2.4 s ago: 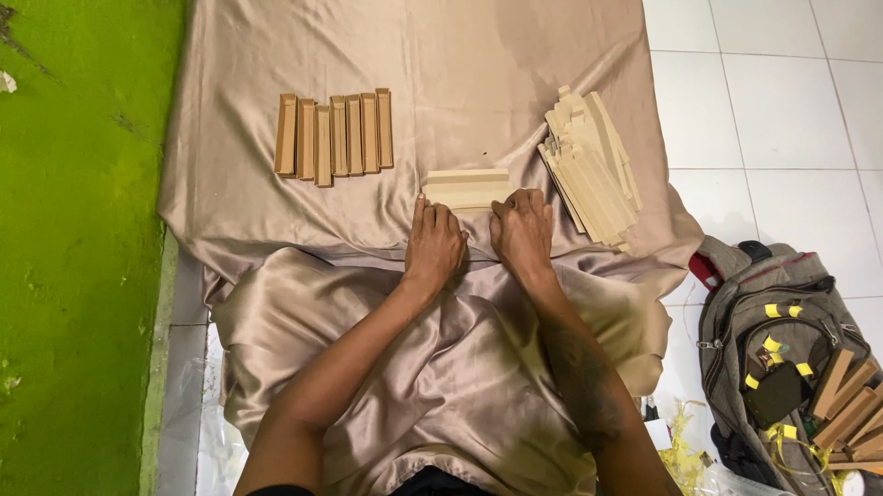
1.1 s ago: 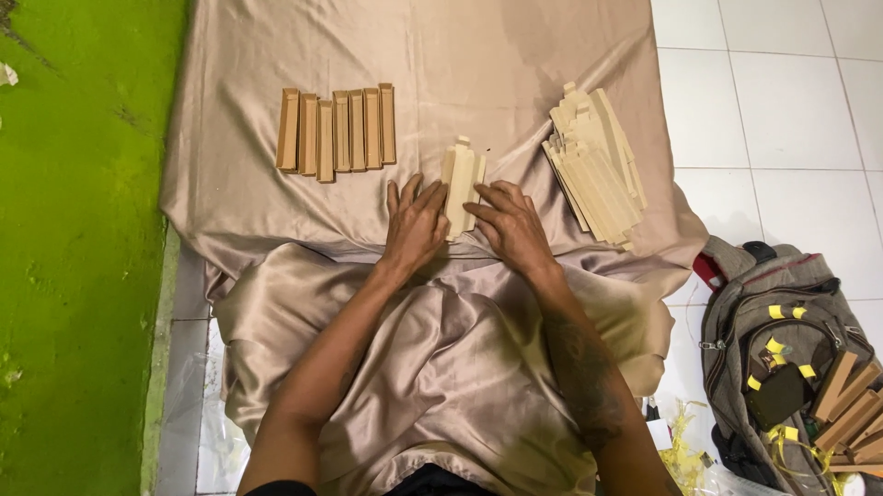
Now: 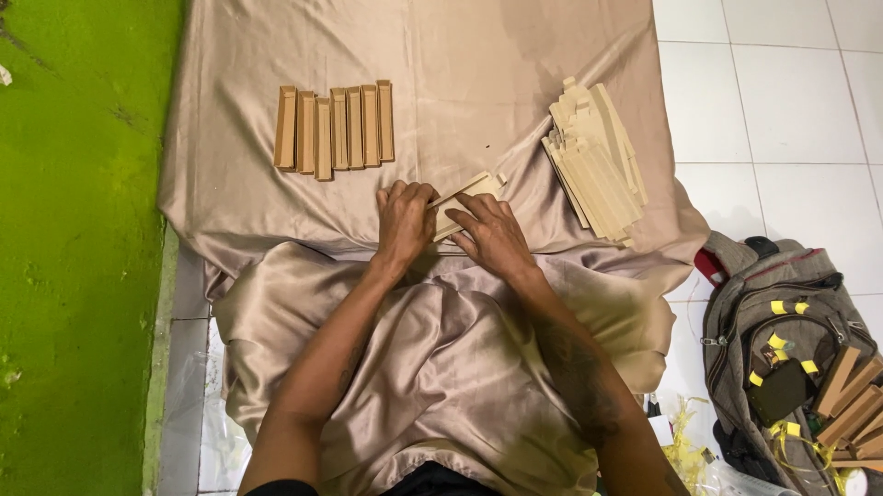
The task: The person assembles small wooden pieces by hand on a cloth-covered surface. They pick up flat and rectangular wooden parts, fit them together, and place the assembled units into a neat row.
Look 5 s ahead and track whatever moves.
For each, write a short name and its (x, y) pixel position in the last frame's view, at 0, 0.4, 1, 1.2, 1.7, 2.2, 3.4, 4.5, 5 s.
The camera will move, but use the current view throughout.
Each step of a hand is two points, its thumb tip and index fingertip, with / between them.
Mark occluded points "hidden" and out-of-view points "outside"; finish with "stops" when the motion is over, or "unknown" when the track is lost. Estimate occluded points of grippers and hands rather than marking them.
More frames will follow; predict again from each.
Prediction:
left hand: (433, 211)/(434, 204) (439, 215)/(445, 208) (451, 225)/(448, 222) (445, 228)/(443, 221) (440, 246)/(441, 199) (442, 236)/(441, 210) (456, 229)/(443, 214) (420, 188)/(418, 165) (446, 211)/(450, 207)
right hand: (452, 237)/(447, 217) (460, 240)/(465, 215) (470, 227)/(454, 212) (474, 222)/(455, 194) (485, 218)/(467, 190) (488, 209)/(480, 180) (496, 214)/(500, 155) (481, 209)/(476, 208) (480, 207)/(474, 205)

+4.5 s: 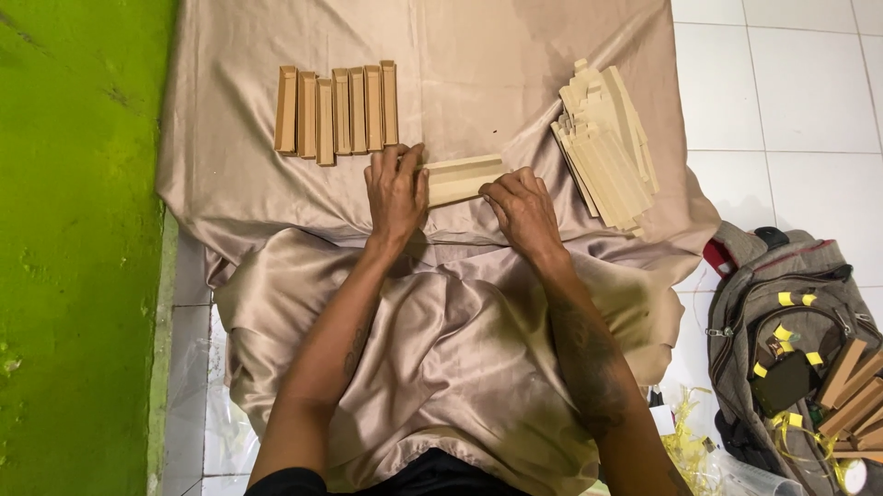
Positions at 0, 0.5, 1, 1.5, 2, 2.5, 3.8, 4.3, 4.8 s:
left hand: (423, 174)/(422, 151) (450, 199)/(454, 195) (449, 200)/(452, 198) (458, 214)/(453, 214) (442, 208)/(438, 207) (448, 210)/(450, 200) (443, 199)/(444, 192) (443, 202)/(444, 193) (439, 192)/(445, 183)
right hand: (486, 197)/(481, 196) (485, 195)/(479, 193) (482, 199)/(478, 190) (468, 215)/(457, 204) (509, 206)/(500, 193) (475, 205)/(463, 199) (483, 202)/(485, 201) (476, 201)/(478, 193) (478, 190)/(487, 178)

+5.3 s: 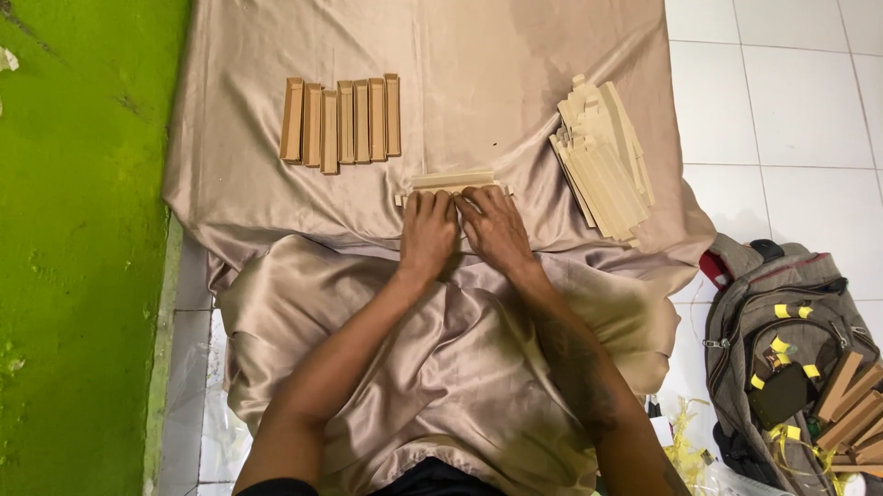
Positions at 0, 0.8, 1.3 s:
left hand: (453, 216)/(453, 206) (449, 220)/(410, 186) (436, 202)/(430, 204)
right hand: (466, 217)/(454, 203) (484, 210)/(487, 199) (471, 216)/(451, 193)

